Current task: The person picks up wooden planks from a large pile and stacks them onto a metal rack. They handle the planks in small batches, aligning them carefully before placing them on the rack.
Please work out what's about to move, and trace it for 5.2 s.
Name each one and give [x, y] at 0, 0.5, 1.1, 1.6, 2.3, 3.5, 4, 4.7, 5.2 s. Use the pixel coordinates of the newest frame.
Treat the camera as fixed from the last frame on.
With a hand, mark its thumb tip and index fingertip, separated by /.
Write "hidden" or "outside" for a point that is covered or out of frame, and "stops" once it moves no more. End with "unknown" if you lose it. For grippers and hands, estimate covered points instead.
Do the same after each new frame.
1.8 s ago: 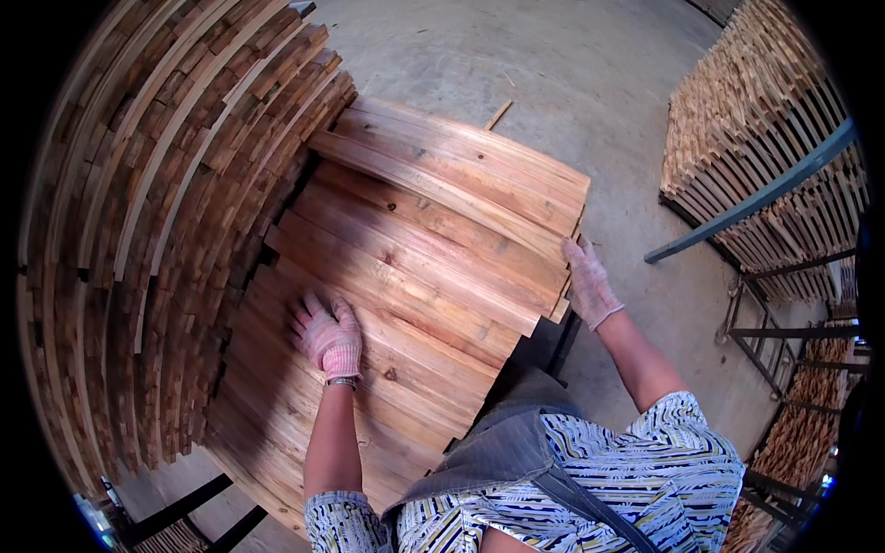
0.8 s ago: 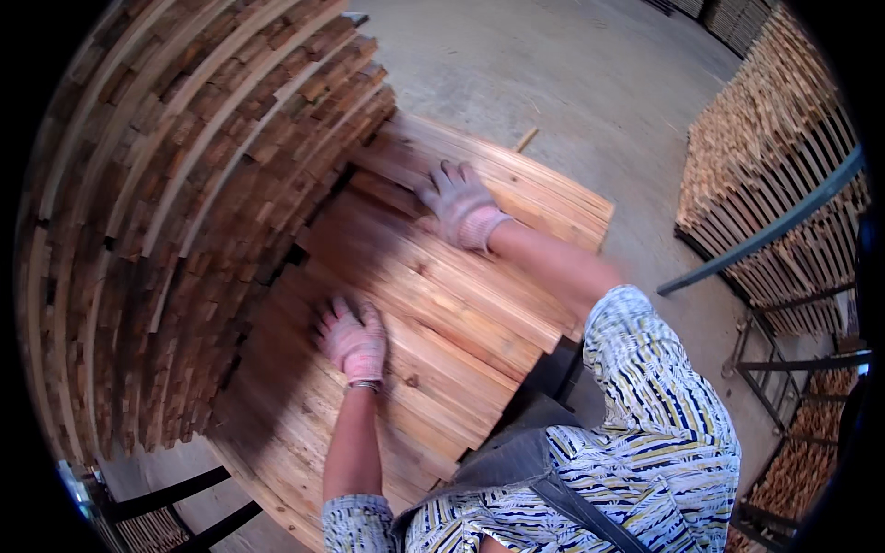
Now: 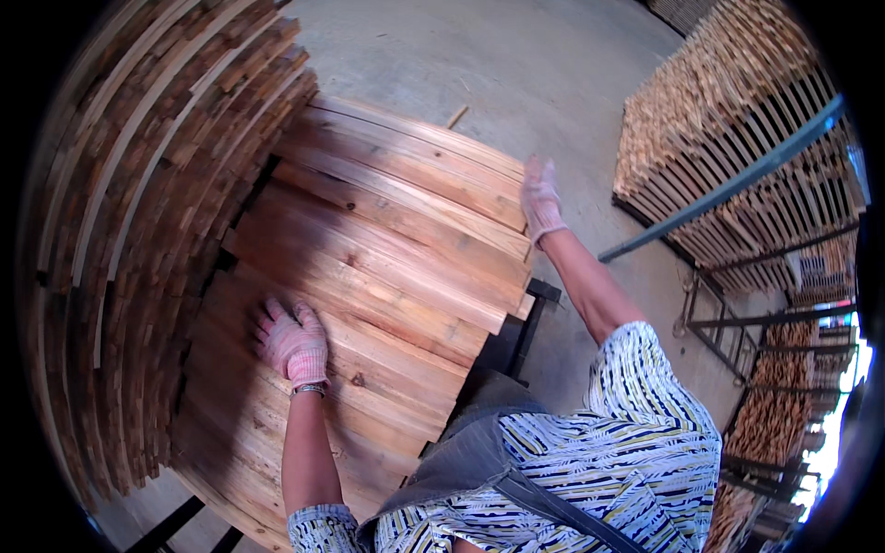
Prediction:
long reddish wooden plank: [387, 249] [387, 249] [387, 249] [387, 249] [387, 244] [415, 249] [387, 244] [387, 247] [388, 252]
left hand: [300, 301]/[266, 296] [323, 315]/[287, 296] [345, 339]/[307, 317] [354, 394]/[315, 370] [339, 393]/[309, 372] [340, 410]/[312, 386] [343, 410]/[317, 388] [339, 404]/[312, 380] [340, 395]/[313, 375]
right hand: [538, 161]/[549, 162] [519, 247]/[525, 219] [522, 225]/[515, 218] [488, 258]/[490, 256] [473, 269]/[466, 266] [529, 289]/[525, 294] [490, 281]/[498, 287] [473, 282]/[478, 280] [483, 285]/[489, 278]

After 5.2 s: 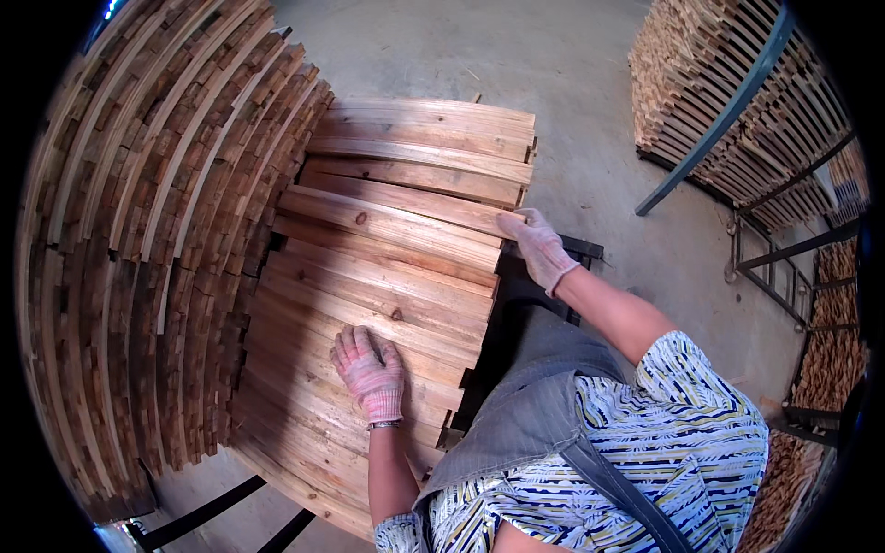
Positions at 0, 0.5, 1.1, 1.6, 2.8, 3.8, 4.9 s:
long reddish wooden plank: [408, 200] [442, 142] [437, 118] [424, 112] [409, 125] [420, 129] [416, 130]
long rough wooden plank: hidden [438, 133] [444, 105] [424, 98] [413, 103] [429, 103] [426, 105]
knotted wooden plank: [390, 224] [389, 228] [373, 260] [402, 214] [396, 241] [404, 211] [407, 220]
left hand: [386, 346]/[360, 330] [393, 219]/[344, 230] [352, 248]/[318, 258] [401, 198]/[360, 205] [385, 190]/[370, 217] [399, 205]/[370, 222] [398, 201]/[356, 192]
right hand: [498, 220]/[507, 219] [544, 132]/[545, 121] [527, 124]/[526, 114] [522, 129]/[505, 106] [478, 142]/[456, 118] [467, 140]/[444, 115] [466, 140]/[444, 116]

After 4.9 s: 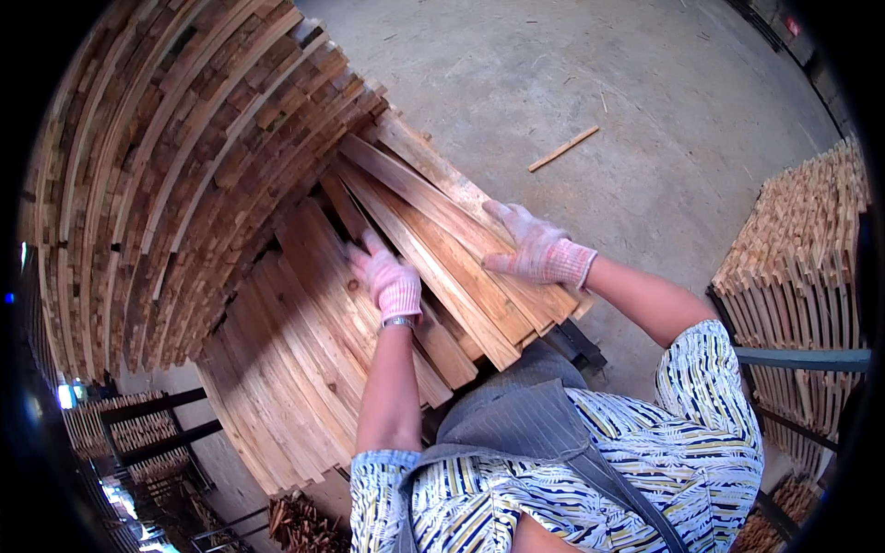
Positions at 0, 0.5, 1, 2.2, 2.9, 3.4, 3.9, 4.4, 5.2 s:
long reddish wooden plank: [442, 217] [455, 223] [426, 253] [426, 253] [426, 253] [426, 253] hidden hidden hidden
long rough wooden plank: [467, 196] [483, 205] [462, 236] [451, 226] [451, 226] [451, 226] [468, 248] [491, 211] [481, 199]
knotted wooden plank: [394, 297] [385, 299] [365, 309] hidden hidden hidden hidden hidden hidden
left hand: [400, 265]/[363, 236] [378, 272]/[346, 248] [365, 291]/[343, 275] [378, 299]/[352, 280] [383, 304]/[356, 281] [383, 291]/[351, 272] [381, 279]/[353, 264] [384, 283]/[357, 268] [392, 290]/[362, 272]
right hand: [488, 265]/[493, 204] [461, 226]/[482, 184] [425, 239]/[446, 195] [394, 124]/[399, 129] [414, 160]/[397, 132] [405, 195]/[412, 155] [424, 238]/[408, 190] [483, 223]/[476, 175] [460, 190]/[465, 157]

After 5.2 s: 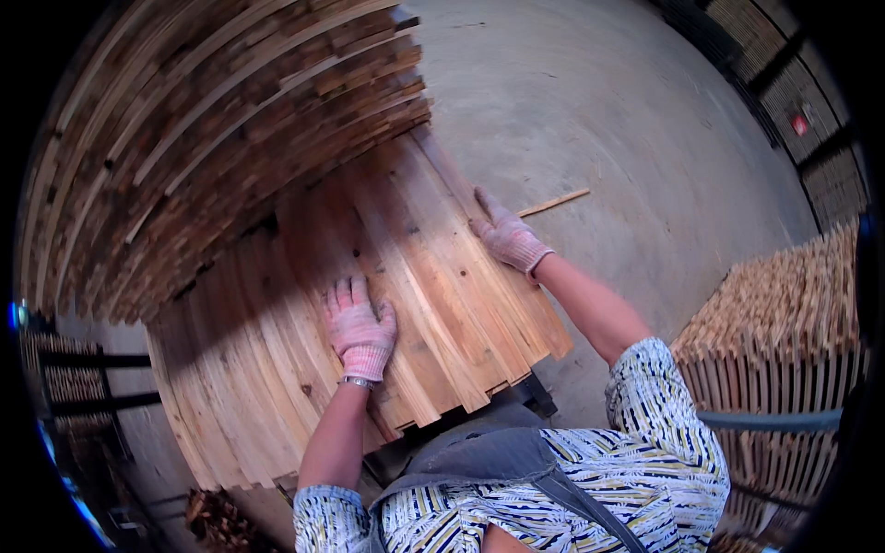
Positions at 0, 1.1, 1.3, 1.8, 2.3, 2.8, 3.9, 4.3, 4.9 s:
long rough wooden plank: [491, 235] [473, 240] [463, 256] [477, 251] [477, 251] [477, 251] [477, 251] hidden hidden
left hand: [384, 302]/[357, 277] [180, 407]/[191, 411] [180, 411]/[189, 413] [176, 406]/[177, 403] [181, 411]/[169, 403] [291, 477]/[261, 445] [295, 478]/[253, 468] [286, 465]/[247, 465] [453, 545]/[464, 540]
right hand: [474, 221]/[483, 191] [500, 300]/[510, 271] [497, 313]/[505, 285] [477, 363]/[507, 340] [503, 354]/[533, 349] [424, 396]/[435, 392] [335, 466]/[321, 446] [312, 470]/[285, 455] [313, 462]/[278, 453]

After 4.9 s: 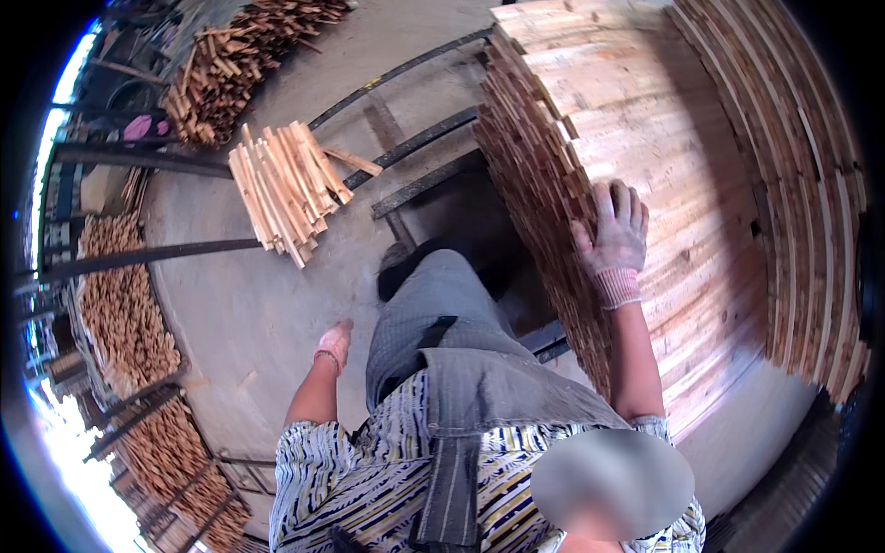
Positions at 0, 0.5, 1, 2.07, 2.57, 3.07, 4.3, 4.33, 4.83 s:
bunch of short wooden slats: hidden hidden [276, 200] [298, 243] [369, 273] [421, 252] [456, 236] [453, 230] [455, 224]
short wooden slat: [325, 166] [325, 166] [325, 166] [325, 166] [325, 166] [327, 165] [388, 149] [401, 155] [443, 173]
left hand: [349, 319]/[348, 327] [316, 287]/[312, 287] [296, 207]/[273, 214] [295, 239]/[300, 241] [377, 328]/[375, 302] [342, 196]/[342, 192] [379, 178]/[397, 170] [388, 187]/[407, 178] [439, 235]/[447, 201]
right hand: [582, 224]/[603, 185] [596, 238]/[625, 195] [634, 253]/[681, 225] [572, 214]/[606, 180] [351, 275]/[367, 270] [416, 287]/[441, 271] [441, 253]/[456, 239] [439, 249]/[453, 234] [435, 237]/[467, 222]

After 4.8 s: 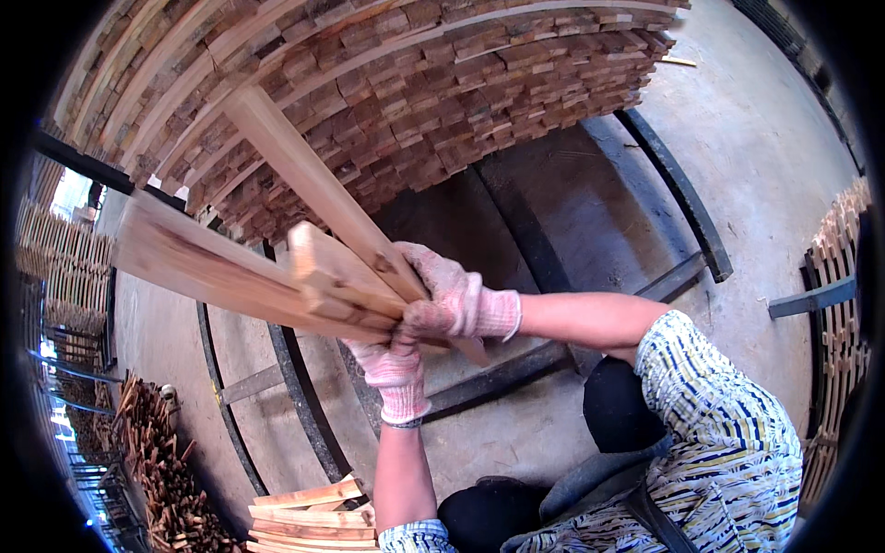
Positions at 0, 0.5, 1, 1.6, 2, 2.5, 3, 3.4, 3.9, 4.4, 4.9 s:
bunch of short wooden slats: [366, 263] [393, 292] [412, 294] [622, 203] [626, 213] [586, 167] [579, 154] [579, 157] [592, 150] hidden hidden
short wooden slat: [283, 297] [358, 336] [378, 323] [400, 258] [413, 243] [404, 243] [411, 239] [415, 226] stops
left hand: [416, 321]/[347, 296] [421, 327]/[400, 304] [440, 324]/[418, 299] [395, 270]/[388, 241] [415, 249]/[409, 225] [405, 248]/[398, 223] [406, 241]/[398, 217] [472, 291]/[457, 247] [467, 447]/[436, 428] outside outside
right hand: [403, 325]/[388, 247] [433, 353]/[405, 287] [452, 336]/[429, 293] [646, 205]/[635, 184] [644, 215]/[637, 201] [590, 171]/[583, 159] [568, 166]/[567, 158] [586, 156]/[581, 148] [560, 185]/[542, 168] [314, 523]/[293, 482] [351, 539]/[330, 506]

